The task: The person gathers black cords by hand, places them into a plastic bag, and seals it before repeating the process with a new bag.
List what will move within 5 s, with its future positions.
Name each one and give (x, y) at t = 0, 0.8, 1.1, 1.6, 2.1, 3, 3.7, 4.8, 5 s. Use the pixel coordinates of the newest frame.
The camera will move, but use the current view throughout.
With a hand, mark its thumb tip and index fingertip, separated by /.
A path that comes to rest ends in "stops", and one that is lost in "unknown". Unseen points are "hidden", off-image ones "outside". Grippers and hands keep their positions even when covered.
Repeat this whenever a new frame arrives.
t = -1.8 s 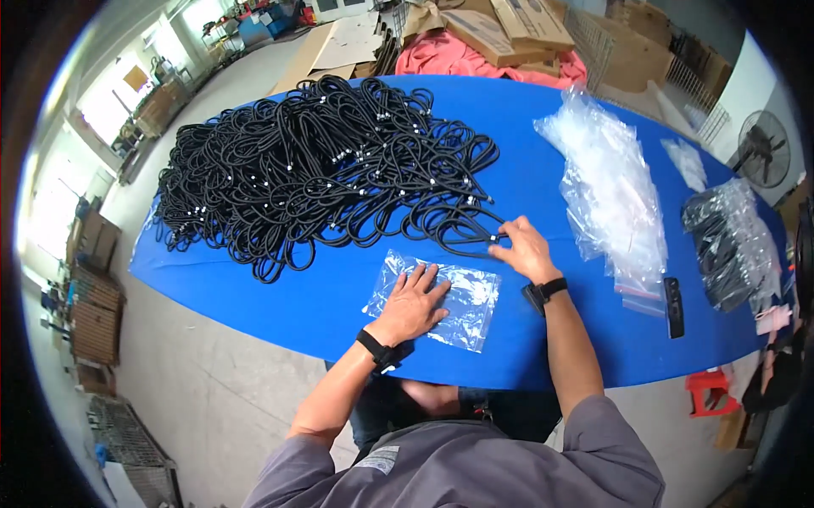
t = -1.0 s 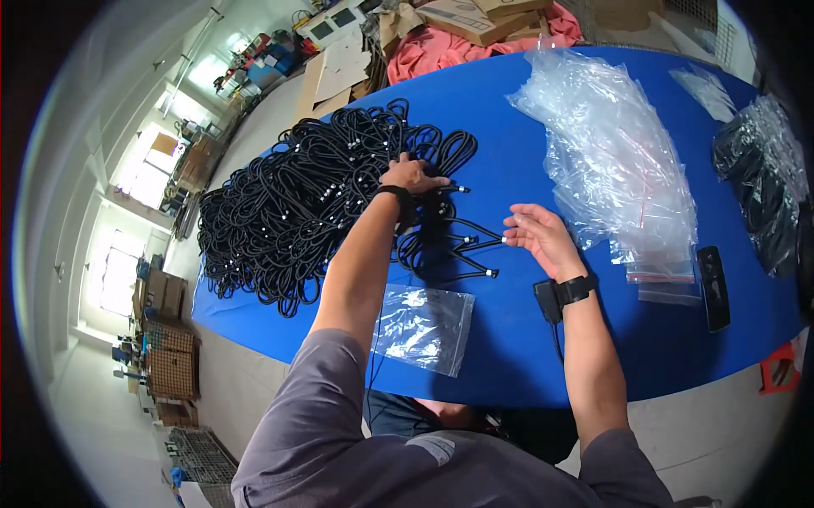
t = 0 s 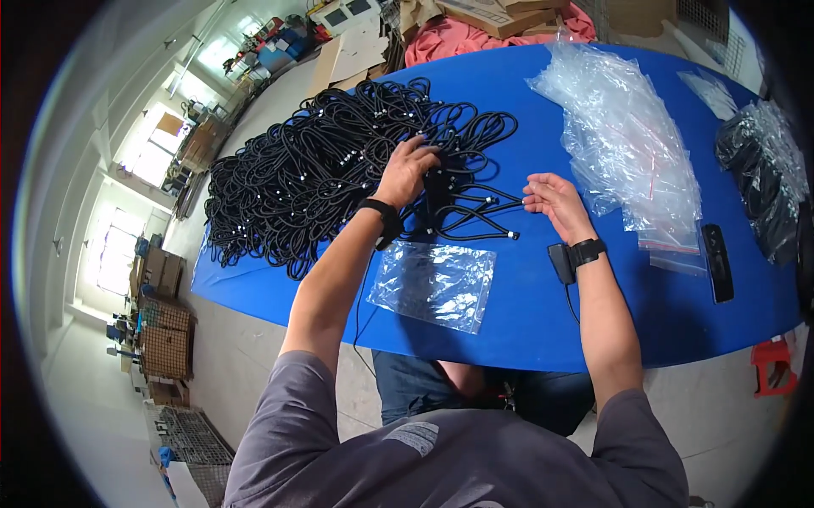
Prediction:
bunch of black cords: (463, 213) (463, 213) (463, 213) (463, 213) (463, 213) (474, 213) (474, 201) (486, 158) (501, 179)
left hand: (423, 163)/(438, 154) (340, 356)/(440, 303) (402, 355)/(454, 315) (468, 264)/(482, 238) (471, 212)/(461, 200) (456, 211)/(446, 184) (465, 187)/(446, 186) (470, 159)/(488, 125) (484, 175)/(508, 147)
right hand: (533, 181)/(528, 178) (536, 185)/(531, 183) (544, 173)/(536, 170) (544, 175)/(538, 173) (544, 175)/(538, 173) (509, 224)/(512, 183) (512, 213)/(515, 183) (561, 159)/(554, 142) (516, 185)/(531, 139)

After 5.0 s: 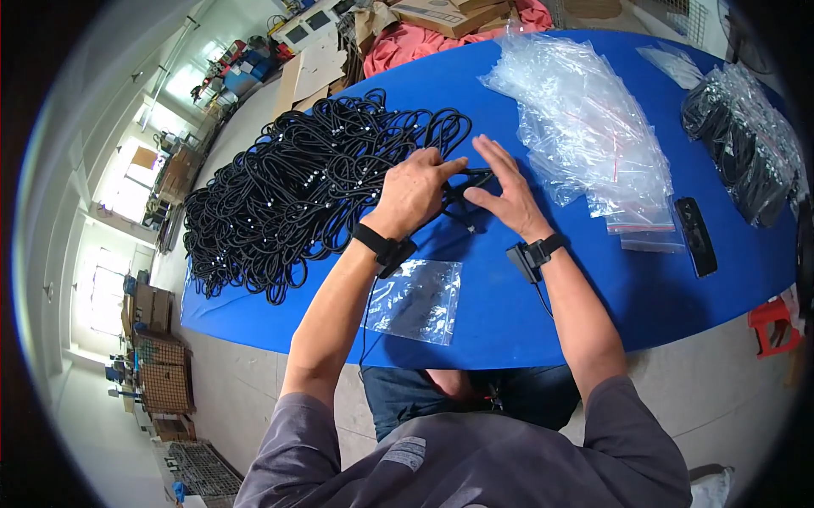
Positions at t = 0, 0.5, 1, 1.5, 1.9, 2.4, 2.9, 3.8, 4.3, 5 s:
left hand: (435, 185)/(454, 153) (421, 181)/(434, 145) (440, 173)/(442, 128) (450, 189)/(448, 147) (432, 158)/(419, 126) (464, 167)/(446, 135) (450, 187)/(432, 151) (450, 181)/(440, 157) (420, 169)/(413, 153) (442, 170)/(436, 148)
right hand: (466, 190)/(477, 141) (493, 165)/(487, 158) (483, 176)/(483, 139) (469, 185)/(475, 168) (471, 177)/(468, 200) (447, 221)/(465, 157) (458, 217)/(458, 185) (465, 203)/(457, 190) (483, 189)/(468, 174) (466, 194)/(458, 187)

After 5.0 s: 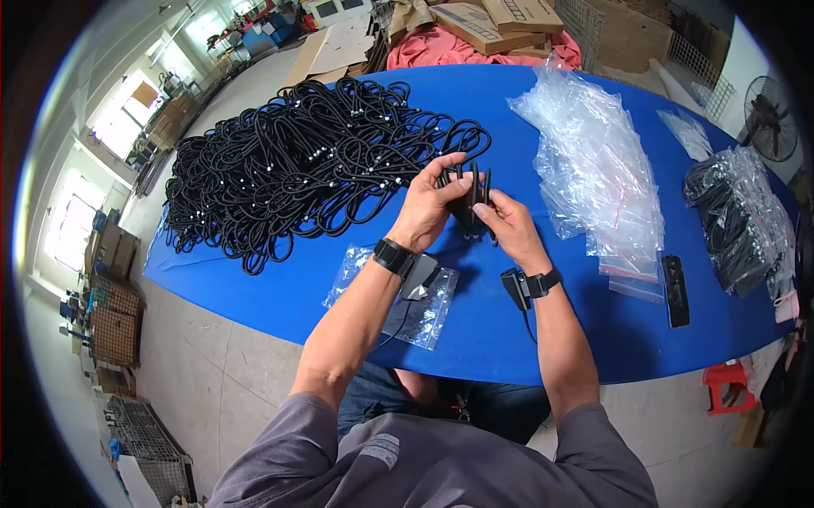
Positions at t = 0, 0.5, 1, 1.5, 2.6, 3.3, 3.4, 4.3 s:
bunch of black cords: (468, 199) (466, 202) (474, 208) (493, 191) (427, 248) (418, 248) (416, 248) (445, 249)
left hand: (467, 178)/(464, 155) (459, 189)/(443, 155) (466, 181)/(452, 156) (391, 169)/(377, 145) (432, 254)/(439, 232) (425, 244)/(432, 239) (428, 244)/(436, 236) (412, 225)/(431, 235)
right hand: (480, 206)/(473, 198) (481, 204)/(477, 201) (475, 202)/(474, 199) (500, 184)/(493, 186) (430, 239)/(423, 245) (400, 266)/(408, 253) (402, 253)/(408, 242) (495, 235)/(509, 223)

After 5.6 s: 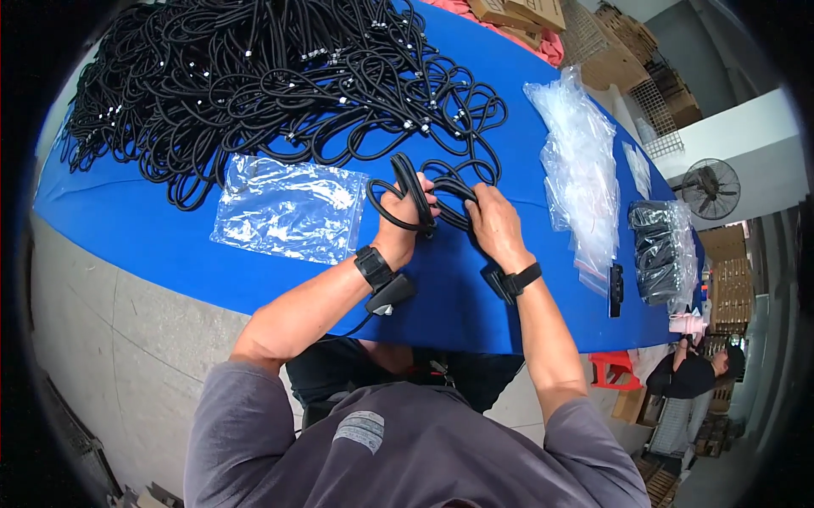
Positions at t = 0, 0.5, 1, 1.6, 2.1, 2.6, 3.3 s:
bunch of black cords: (430, 201) (434, 197) (462, 205) (462, 207) (455, 213) (460, 221) (460, 225)
left hand: (425, 174)/(432, 184) (427, 170)/(436, 182) (454, 193)/(461, 192) (461, 210)/(467, 210) (456, 205)/(459, 210) (463, 211)/(468, 212) (461, 217)/(464, 218)
right hand: (472, 203)/(480, 197) (488, 192)/(492, 186) (512, 190)/(509, 199) (484, 203)/(488, 207) (489, 216)/(484, 211) (498, 218)/(485, 218) (502, 222)/(492, 207)

